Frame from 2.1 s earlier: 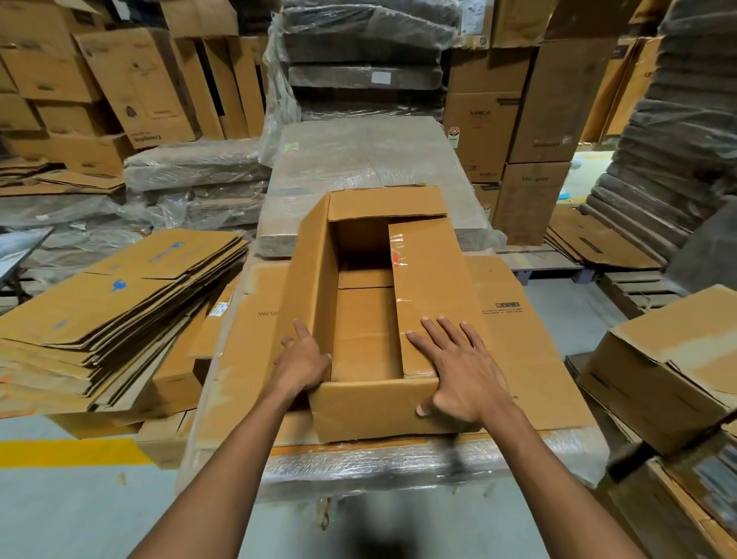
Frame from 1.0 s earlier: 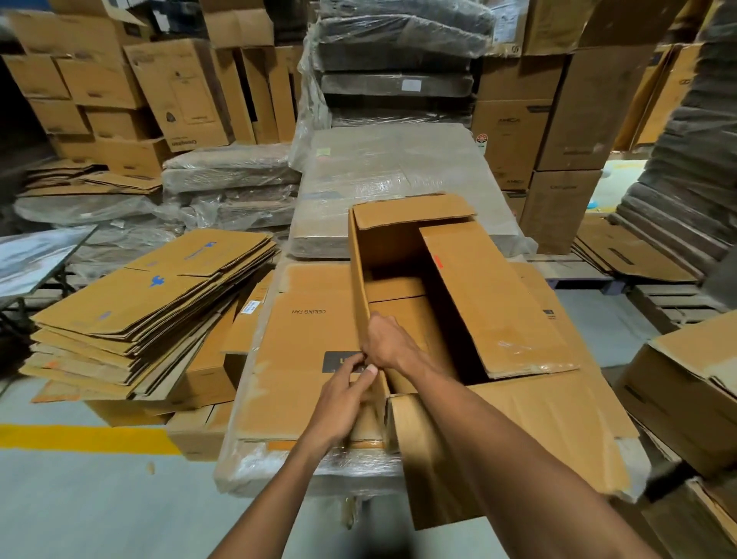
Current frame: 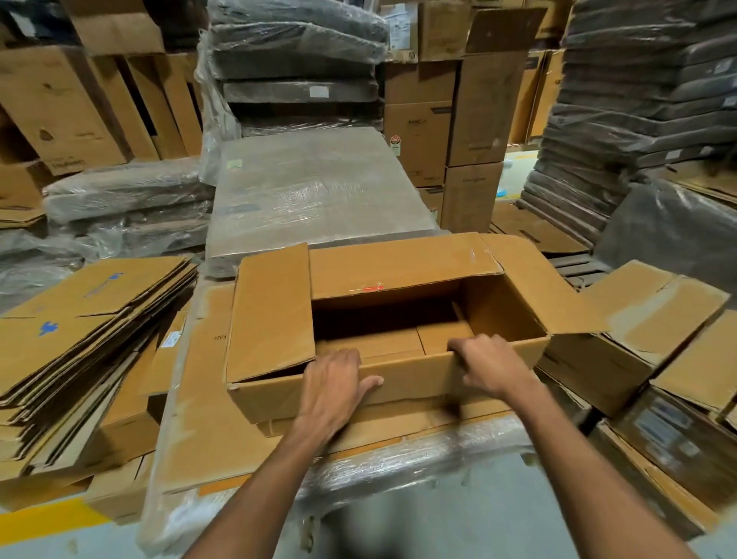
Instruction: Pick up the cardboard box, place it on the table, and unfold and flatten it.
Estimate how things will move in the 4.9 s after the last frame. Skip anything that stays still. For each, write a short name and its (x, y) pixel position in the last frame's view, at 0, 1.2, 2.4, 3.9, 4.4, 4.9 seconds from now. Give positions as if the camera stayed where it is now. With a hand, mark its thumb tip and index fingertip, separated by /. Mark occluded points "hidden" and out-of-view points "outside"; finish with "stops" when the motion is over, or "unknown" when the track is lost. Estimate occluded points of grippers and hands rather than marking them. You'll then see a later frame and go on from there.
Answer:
boAt cardboard box: (389, 332) (400, 336) (381, 333) (366, 335) (360, 326) (354, 317)
left hand: (385, 375)/(358, 369) (243, 358)/(206, 324) (233, 386)/(216, 356) (222, 404)/(236, 406) unknown
right hand: (460, 370)/(446, 356) (388, 388)/(388, 368) (346, 263)/(339, 208) (516, 345)/(521, 341) unknown

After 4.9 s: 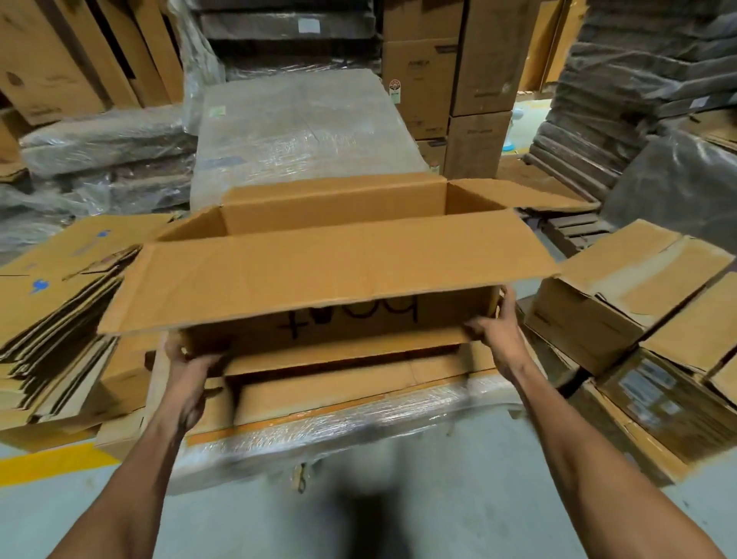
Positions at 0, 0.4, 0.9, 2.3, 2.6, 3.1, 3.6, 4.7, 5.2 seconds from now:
boAt cardboard box: (334, 277) (309, 250) (300, 281) (311, 320) (313, 317) (310, 323) (310, 301) (307, 282) (310, 273)
left hand: (228, 351)/(203, 341) (193, 296)/(149, 301) (158, 323)/(151, 323) (207, 314)/(122, 319) (252, 319)/(147, 308) (254, 332)/(153, 310) (255, 346)/(152, 327) (249, 315)/(170, 273) (254, 310)/(179, 269)
right hand: (468, 323)/(486, 284) (451, 247)/(467, 219) (457, 258)/(460, 258) (430, 275)/(459, 245) (369, 313)/(363, 285) (303, 252)/(321, 201) (309, 209)/(304, 150) (335, 251)/(325, 223) (434, 229)/(446, 210)

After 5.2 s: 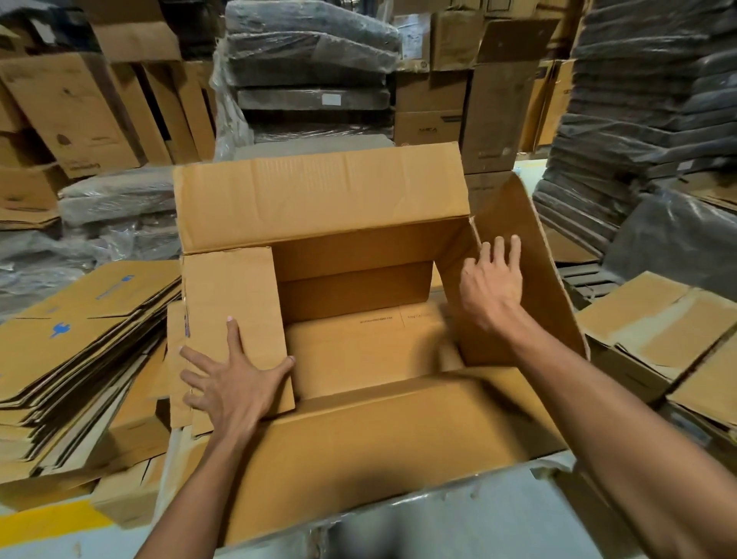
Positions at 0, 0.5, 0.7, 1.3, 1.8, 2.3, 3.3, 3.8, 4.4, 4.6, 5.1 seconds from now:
boAt cardboard box: (351, 323) (357, 321) (358, 313) (376, 303) (377, 302) (374, 283) (390, 281) (380, 265) (417, 293) (415, 298) (412, 368)
left hand: (297, 358)/(229, 317) (300, 361)/(231, 318) (312, 340)/(241, 304) (313, 307)/(248, 285) (262, 320)/(268, 315) (250, 242)/(263, 233) (356, 361)/(336, 306) (331, 279)/(330, 295) (334, 241)/(333, 243) (317, 259)/(317, 257) (299, 387)/(307, 397)
right hand: (469, 282)/(477, 265) (483, 333)/(480, 310) (492, 302)/(483, 283) (446, 372)/(458, 363) (453, 358)/(441, 346) (477, 228)/(454, 245) (453, 142)/(447, 155) (453, 216)/(462, 210) (474, 325)/(459, 326) (479, 338)/(476, 338) (456, 424)/(465, 419)

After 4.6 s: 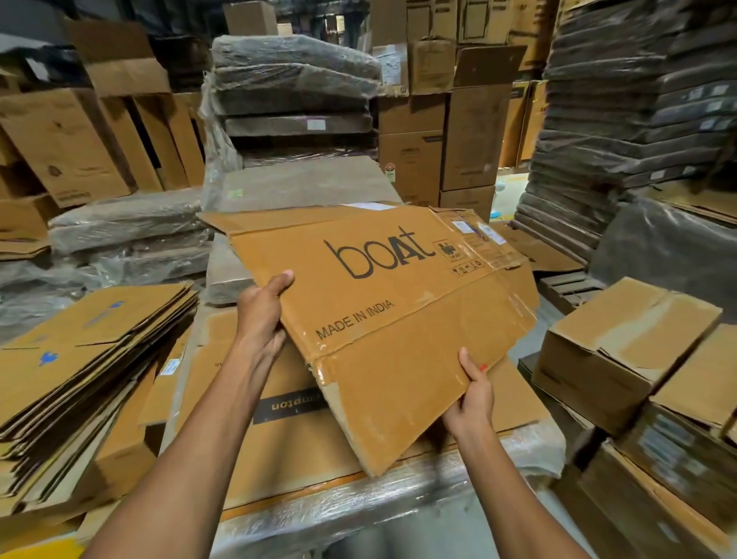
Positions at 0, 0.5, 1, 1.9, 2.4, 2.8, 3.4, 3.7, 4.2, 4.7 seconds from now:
boAt cardboard box: (391, 311) (395, 380) (379, 353) (342, 382) (336, 373) (335, 386) (305, 380) stops
Crompton ceiling fan cardboard box: (622, 348) (622, 348) (622, 348) (622, 348) (622, 348) (622, 348) (622, 348) (622, 348) (626, 327) (624, 319)
left hand: (295, 277)/(295, 275) (284, 404)/(292, 414) (358, 412)/(354, 402) (225, 472)/(229, 471) (262, 457)/(264, 458) (291, 475)/(291, 488) (469, 400)/(471, 410) (567, 357)/(571, 364) (579, 331)/(550, 322) (593, 311)/(572, 306)
right hand: (454, 347)/(455, 348) (439, 434)/(449, 429) (375, 391)/(389, 388) (440, 451)/(438, 455) (436, 417)/(448, 420) (434, 451)/(423, 454) (571, 422)/(560, 415) (651, 385)/(641, 381) (640, 360)/(661, 379) (669, 339)/(683, 354)

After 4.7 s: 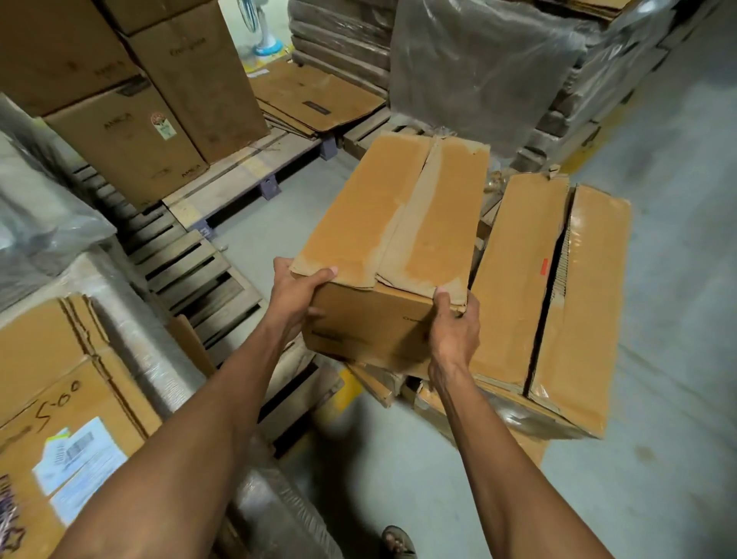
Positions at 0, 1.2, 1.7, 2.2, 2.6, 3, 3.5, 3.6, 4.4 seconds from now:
Crompton ceiling fan cardboard box: (394, 242) hidden outside outside hidden hidden hidden hidden hidden

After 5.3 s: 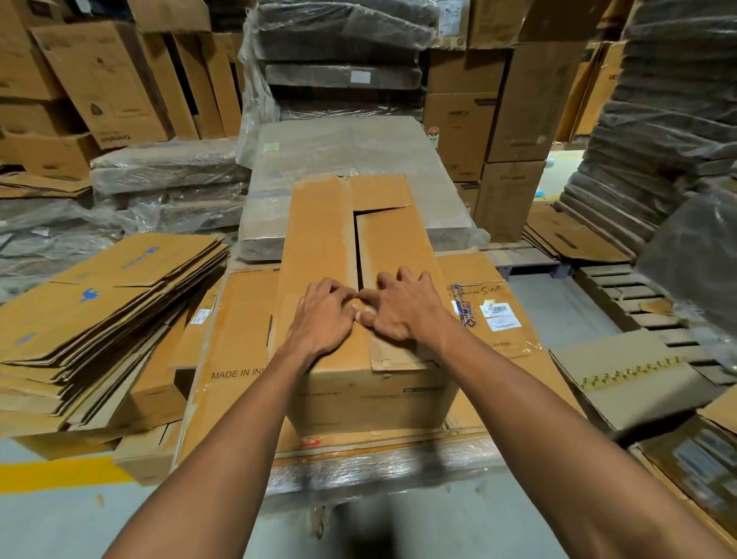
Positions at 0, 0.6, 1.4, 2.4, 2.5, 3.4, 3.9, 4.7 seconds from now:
Crompton ceiling fan cardboard box: (363, 294) (368, 300) (367, 304) (376, 295) (377, 294) (368, 315) (406, 328) (394, 309)
left hand: (353, 301)/(355, 291) (378, 315)/(371, 288) (417, 405)/(420, 375) (385, 403)/(357, 392) (392, 396)/(363, 378) (297, 360)/(299, 332) (383, 387)/(349, 347) (367, 335)/(364, 307)
right hand: (357, 310)/(361, 290) (374, 284)/(374, 283) (385, 281)/(383, 277) (392, 350)/(385, 333) (393, 348)/(386, 332) (394, 350)/(387, 337) (307, 335)/(312, 323) (462, 338)/(431, 325)

